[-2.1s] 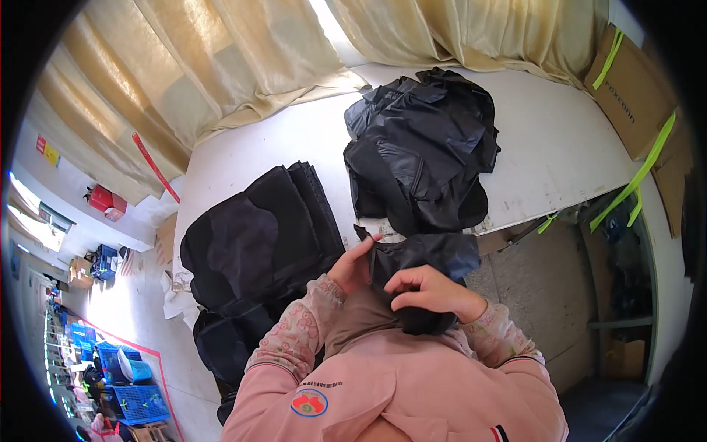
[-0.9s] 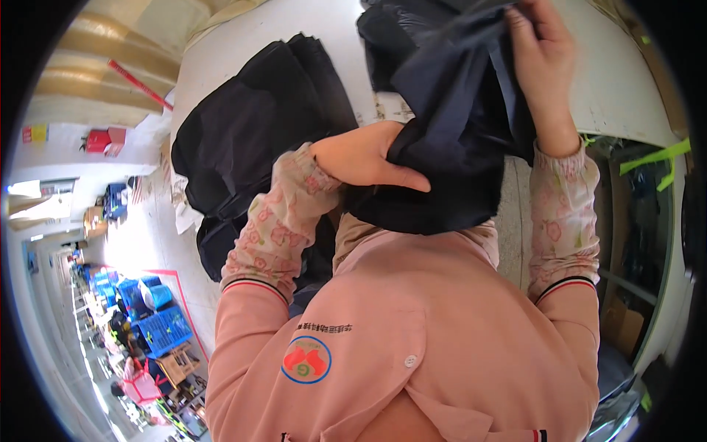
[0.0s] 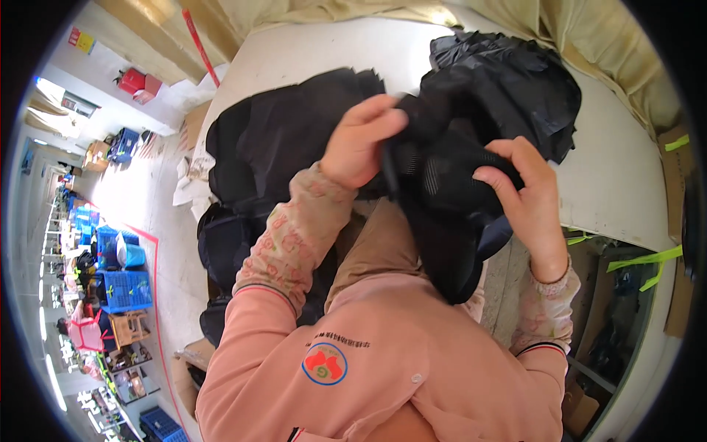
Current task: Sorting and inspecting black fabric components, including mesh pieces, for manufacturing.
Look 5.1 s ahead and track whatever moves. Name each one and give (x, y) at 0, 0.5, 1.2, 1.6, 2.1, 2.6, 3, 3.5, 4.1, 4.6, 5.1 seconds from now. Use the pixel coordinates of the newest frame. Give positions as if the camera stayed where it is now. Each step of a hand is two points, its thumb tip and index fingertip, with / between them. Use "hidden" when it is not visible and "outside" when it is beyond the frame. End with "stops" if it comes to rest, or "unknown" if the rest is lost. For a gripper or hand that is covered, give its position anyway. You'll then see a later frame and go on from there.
black fabric cover with mesh panel: (447, 182) (458, 184) (434, 85) (412, 151) (379, 107) (304, 136) (303, 133) (317, 129) (300, 137) stops
left hand: (395, 112)/(407, 100) (367, 95)/(376, 89) (387, 155)/(408, 150) (329, 158)/(375, 145) (242, 108)/(253, 102) (228, 131)/(214, 117) (355, 181)/(347, 145) (359, 190)/(352, 153) unknown
right hand: (487, 170)/(500, 154) (504, 158)/(510, 144) (534, 27)/(512, 29) (467, 104)/(474, 96) (503, 100)/(493, 73) (359, 133)/(377, 112) (373, 129)/(385, 118) (358, 61)/(363, 69) (363, 33)/(363, 43) (364, 158)/(362, 135) (427, 219)/(427, 214)

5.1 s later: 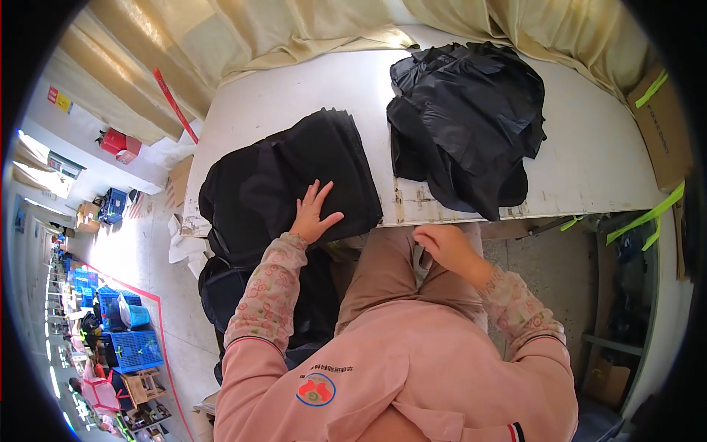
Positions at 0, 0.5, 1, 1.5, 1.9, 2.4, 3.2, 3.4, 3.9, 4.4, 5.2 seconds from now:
black fabric cover with mesh panel: (466, 130) (466, 130) (466, 130) (466, 130) (464, 138) (452, 144) (437, 170) (445, 165) (435, 175) (432, 191) (440, 215)
left hand: (343, 216)/(332, 184) (358, 199)/(358, 175) unknown
right hand: (417, 242)/(416, 237) (358, 236)/(366, 247) (374, 215)/(379, 224) (466, 172)/(469, 167) (452, 204)/(449, 199) (452, 158)/(470, 135) (455, 177)/(463, 151) (448, 174)/(450, 163) (447, 176)/(448, 168) (417, 227)/(418, 210) (457, 140)/(456, 124)

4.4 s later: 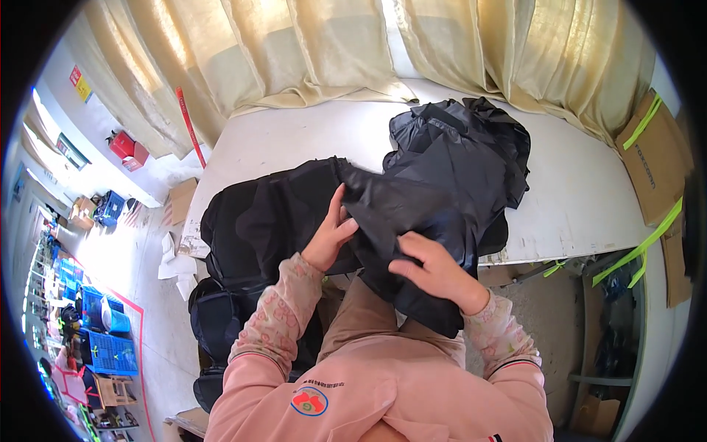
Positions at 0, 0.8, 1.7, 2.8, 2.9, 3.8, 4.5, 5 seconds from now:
black fabric cover with mesh panel: (414, 238) (422, 259) (378, 230) (413, 185) (412, 191) (415, 228) (395, 163) (391, 156)
left hand: (352, 218)/(351, 196) (393, 289)/(405, 253) (320, 186)/(323, 173) (378, 246)/(383, 237) (380, 240)/(388, 232) (312, 271)/(322, 249) (353, 123)/(344, 106) (371, 115)/(371, 94)
right hand: (396, 267)/(398, 252) (437, 193)/(437, 178) (430, 204)/(430, 192) (482, 115)/(460, 117) (482, 122)/(461, 123) (499, 146)/(499, 143) (452, 158)/(458, 141) (400, 122)/(395, 61)

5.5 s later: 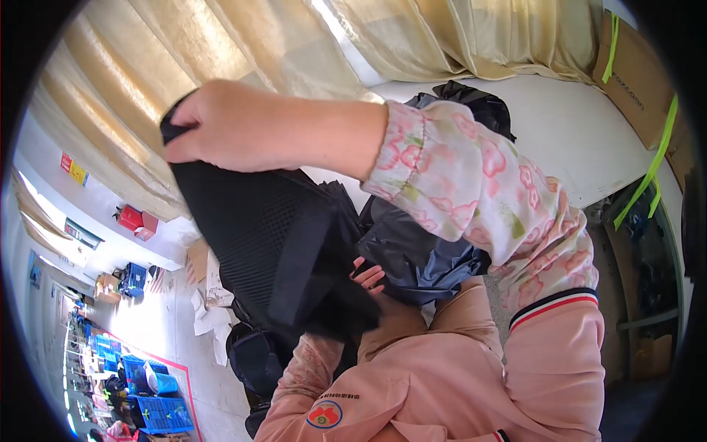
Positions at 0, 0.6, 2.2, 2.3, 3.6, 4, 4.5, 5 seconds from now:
black fabric cover with mesh panel: (276, 243) (273, 216) (284, 254) stops
black fabric cover with mesh panel: (420, 252) (420, 252) (419, 195) (418, 198) (404, 262) (391, 265) (407, 179) (420, 165)
left hand: (331, 272)/(356, 263) (204, 256)/(193, 240) (379, 221)/(388, 212) (379, 223)/(388, 213) (370, 244)/(381, 221) (341, 219)/(355, 214) (365, 265)/(367, 251) (395, 231)/(427, 231)
right hand: (177, 160)/(197, 150) (344, 172)/(341, 158) (415, 237)/(430, 200) (408, 248)/(420, 212) (425, 206)/(426, 185) (417, 224)/(415, 214) (430, 117)/(433, 114) (463, 77)/(443, 79)

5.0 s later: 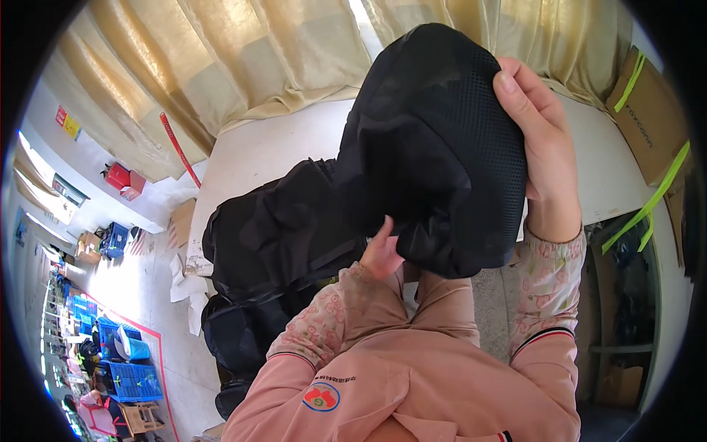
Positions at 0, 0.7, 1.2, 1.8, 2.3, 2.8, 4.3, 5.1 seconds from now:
black fabric cover with mesh panel: (431, 155) (393, 235) (369, 189) (294, 232) (284, 231) (288, 219) (268, 224) (268, 224)
black fabric cover with mesh panel: (435, 183) (435, 183) (435, 183) (435, 183) (435, 183) (435, 183) (433, 196) (423, 205)
left hand: (393, 217)/(425, 223) (314, 216)/(347, 210) (258, 205)/(265, 200) (278, 207)/(294, 176) (292, 183)/(287, 175) (272, 149)/(272, 142) (347, 247)/(348, 235) (374, 219)/(359, 191)
right hand: (507, 74)/(485, 72) (459, 179)/(468, 176) (470, 167)/(466, 144) (320, 203)/(320, 184) (331, 243)/(338, 243) (334, 231)/(335, 236) (459, 224)/(459, 213) (447, 191)/(448, 183)

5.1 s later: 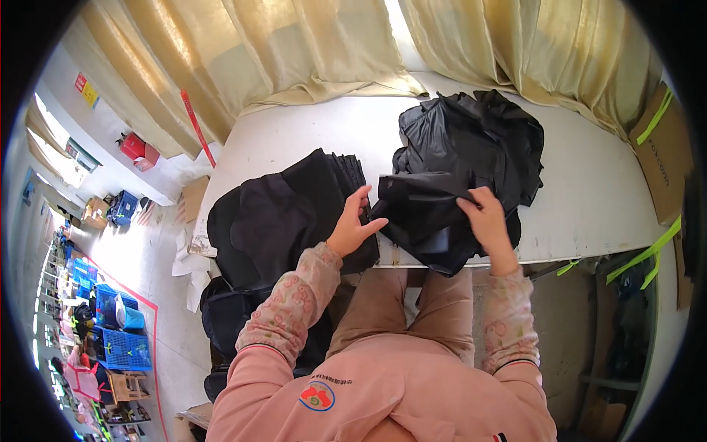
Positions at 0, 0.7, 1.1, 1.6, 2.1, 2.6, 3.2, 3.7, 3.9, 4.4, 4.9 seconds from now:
black fabric cover with mesh panel: (436, 215) (439, 234) (451, 252) (417, 245) (412, 263) (465, 189) (432, 222) (420, 265) (457, 203) (454, 176) (443, 178)
left hand: (385, 224)/(372, 193) (380, 183)/(399, 176) (403, 270)/(436, 259) (386, 176)/(422, 190) (319, 161)/(338, 182) (387, 257)/(410, 253) (405, 223)/(424, 218) (322, 236)/(352, 228) (337, 225)/(342, 209) (437, 136)/(427, 116) (436, 134)/(429, 114)
right hand: (462, 203)/(464, 196) (469, 267)/(471, 249) (485, 188)/(483, 174) (440, 237)/(447, 211) (459, 222)/(466, 211) (529, 135)/(519, 132) (485, 189)/(483, 182) (523, 197)/(527, 194) (563, 170)/(558, 165) (511, 164)/(514, 151) (488, 165)/(489, 124)

